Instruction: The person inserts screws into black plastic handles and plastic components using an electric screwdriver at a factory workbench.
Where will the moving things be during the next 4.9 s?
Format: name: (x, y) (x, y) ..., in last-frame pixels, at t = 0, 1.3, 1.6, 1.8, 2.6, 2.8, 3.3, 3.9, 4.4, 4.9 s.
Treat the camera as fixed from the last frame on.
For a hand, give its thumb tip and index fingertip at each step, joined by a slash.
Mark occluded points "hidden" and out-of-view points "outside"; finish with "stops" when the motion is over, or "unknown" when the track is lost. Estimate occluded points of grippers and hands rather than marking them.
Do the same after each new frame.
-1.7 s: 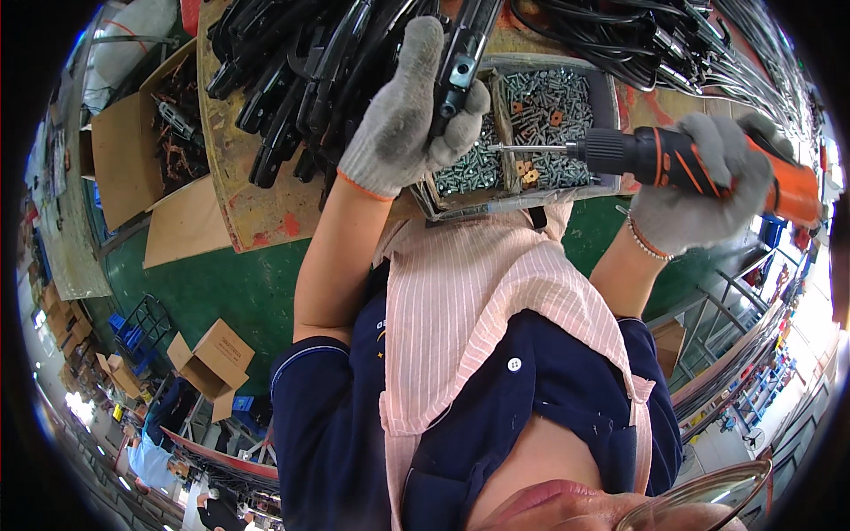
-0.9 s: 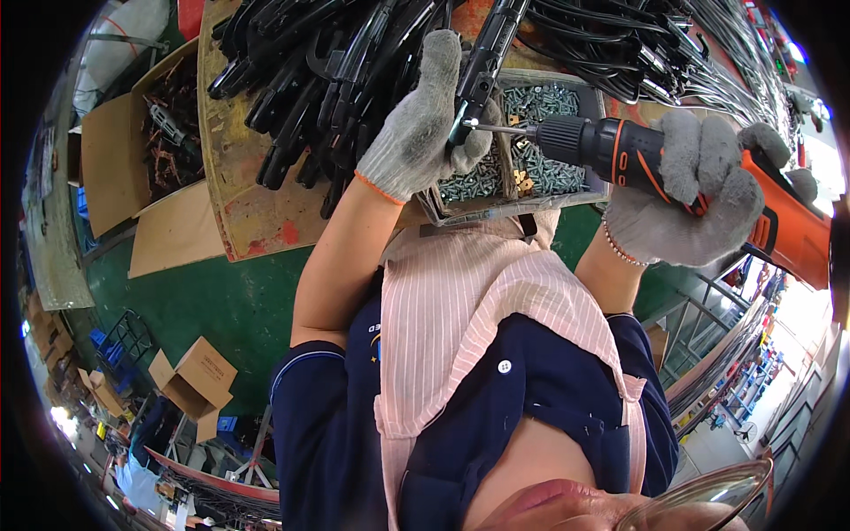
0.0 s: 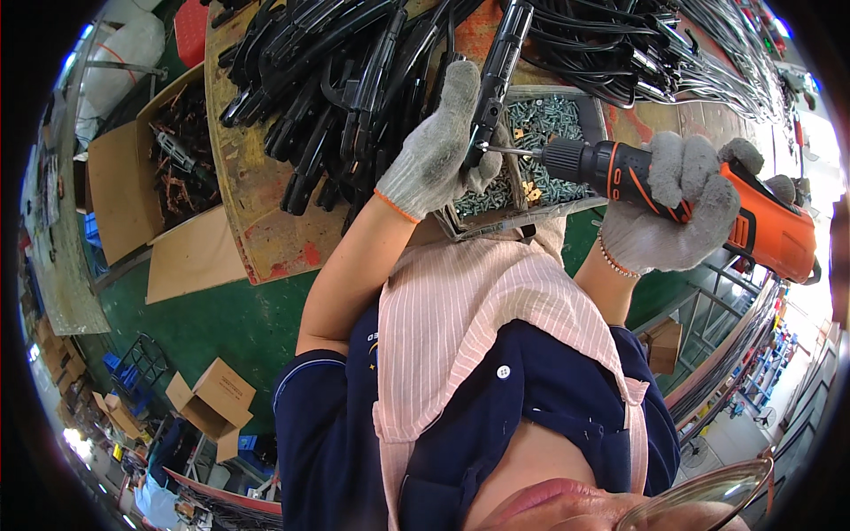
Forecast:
orange and black electric screwdriver: (675, 189) (674, 180) (672, 184) (660, 175) (686, 170) (678, 167) (683, 167) (701, 148) (699, 145) (645, 116)
black plastic handle with cable: (497, 82) (496, 79) (504, 82) (504, 85) (496, 70) (492, 69) (484, 74) (504, 75) (506, 75) (510, 70)
left hand: (462, 66)/(498, 125) (455, 69)/(496, 122) (466, 73)/(497, 128) (465, 68)/(497, 126) (519, 124)/(502, 115) (513, 126)/(498, 119) (518, 146)/(474, 105) (540, 148)/(497, 112) (539, 146)/(509, 115) (532, 122)/(529, 130)
right hand: (719, 193)/(746, 156) (713, 229)/(771, 168) (700, 203)/(760, 149) (677, 160)/(727, 102) (665, 148)/(695, 124) (663, 143)/(686, 117) (677, 147)/(715, 130) (739, 154)/(757, 124) (737, 152)/(751, 113) (686, 105)/(683, 93)

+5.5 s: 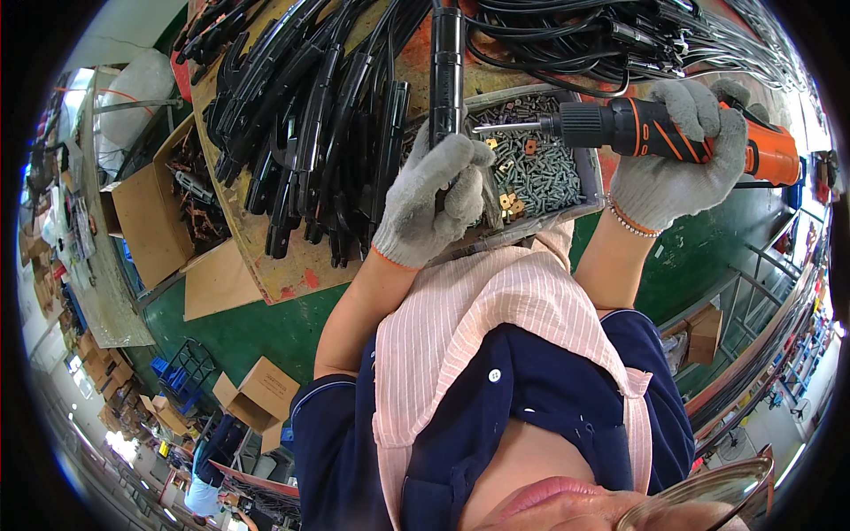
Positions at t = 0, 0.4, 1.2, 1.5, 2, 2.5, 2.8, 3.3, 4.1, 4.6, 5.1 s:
orange and black electric screwdriver: (677, 134) (674, 148) (686, 165) (688, 172) (677, 177) (663, 145) (665, 136) (658, 101) (534, 133) stops
black plastic handle with cable: (446, 80) (430, 78) (431, 79) (436, 83) (454, 88) (456, 89) (456, 85) (309, 66) (301, 84) stops
left hand: (459, 141)/(465, 132) (463, 147)/(457, 106) (474, 152)/(459, 106) (482, 155)/(453, 112) (499, 159)/(453, 113) (495, 159)/(449, 118) (495, 159)/(447, 116) (306, 147)/(283, 85) (233, 34)/(229, 26) (215, 13)/(209, 4) (246, 52)/(245, 40)
right hand: (737, 126)/(743, 107) (728, 138)/(732, 114) (739, 165)/(753, 133) (727, 174)/(757, 116) (708, 176)/(762, 119) (668, 116)/(707, 75) (660, 113)/(696, 63) (652, 84)/(651, 56) (543, 102)/(561, 51) (520, 85)/(521, 33) outside

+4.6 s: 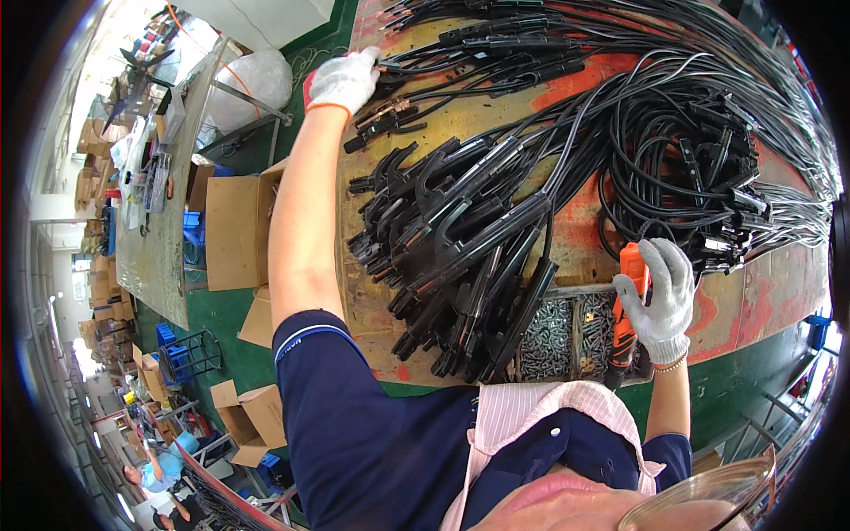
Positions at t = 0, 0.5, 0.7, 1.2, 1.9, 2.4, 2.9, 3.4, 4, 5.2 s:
orange and black electric screwdriver: (627, 312) (627, 312) (627, 312) (627, 312) (627, 312) (627, 312) (627, 312) (627, 312) (627, 312) (658, 374)
black plastic handle with cable: hidden hidden (414, 80) (439, 88) (602, 260) (620, 293) (603, 274) (623, 290) (563, 279) (563, 288)
left hand: (386, 77)/(381, 61) (400, 132)/(401, 118) (398, 91)/(382, 81) (419, 93)/(407, 71) (602, 267)/(592, 234) (640, 276)/(626, 230) (625, 259)/(620, 214) (636, 265)/(651, 240) (590, 304)/(591, 292) (593, 298)/(587, 294)
right hand: (629, 280)/(646, 246) (589, 107)/(579, 67) (557, 84)/(546, 53) (509, 106)/(484, 71) (652, 237)/(668, 169) (676, 182)/(670, 194) (667, 165)/(663, 187) (669, 167)/(664, 179) (630, 291)/(666, 243) (652, 365)/(671, 321)

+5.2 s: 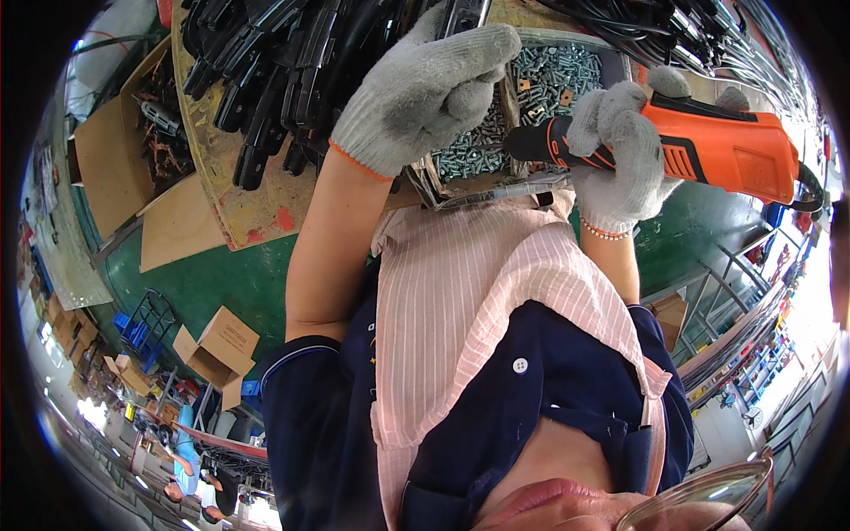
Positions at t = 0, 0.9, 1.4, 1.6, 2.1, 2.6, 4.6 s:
orange and black electric screwdriver: (657, 143) (649, 106) (671, 60) (663, 46) (710, 84) (737, 161) (698, 127)
black plastic handle with cable: (464, 21) (470, 12) (471, 19) (479, 17) (485, 14) outside (479, 1)
left hand: (518, 29)/(507, 28) (496, 32)/(497, 63) outside/(491, 53) outside/(488, 49) outside/(491, 65) outside/(498, 59) (508, 69)/(480, 43)
right hand: (647, 126)/(657, 63) (663, 74)/(679, 60) (727, 35)/(715, 22) (705, 16)/(696, 7) (767, 80)/(766, 58) (734, 117)/(774, 56) (680, 89)/(719, 85)

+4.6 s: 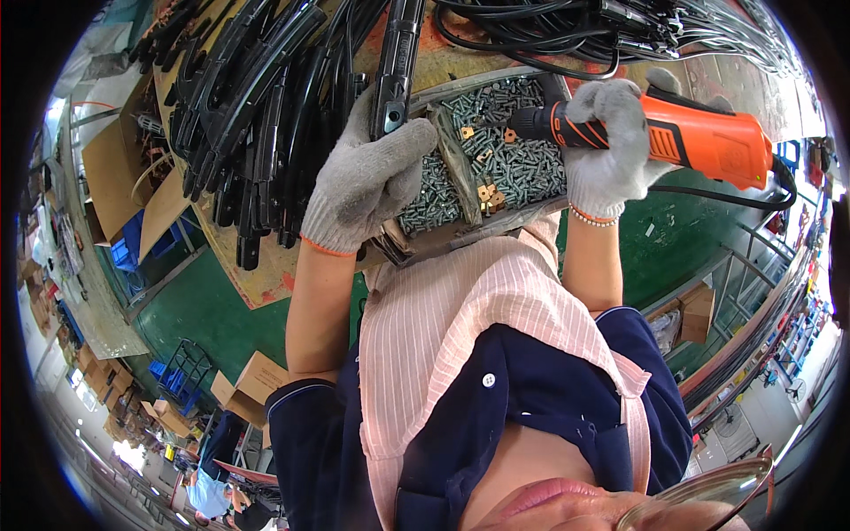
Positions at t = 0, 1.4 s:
orange and black electric screwdriver: (641, 130) (669, 127)
right hand: (612, 94)/(659, 72) (682, 101)/(691, 107)

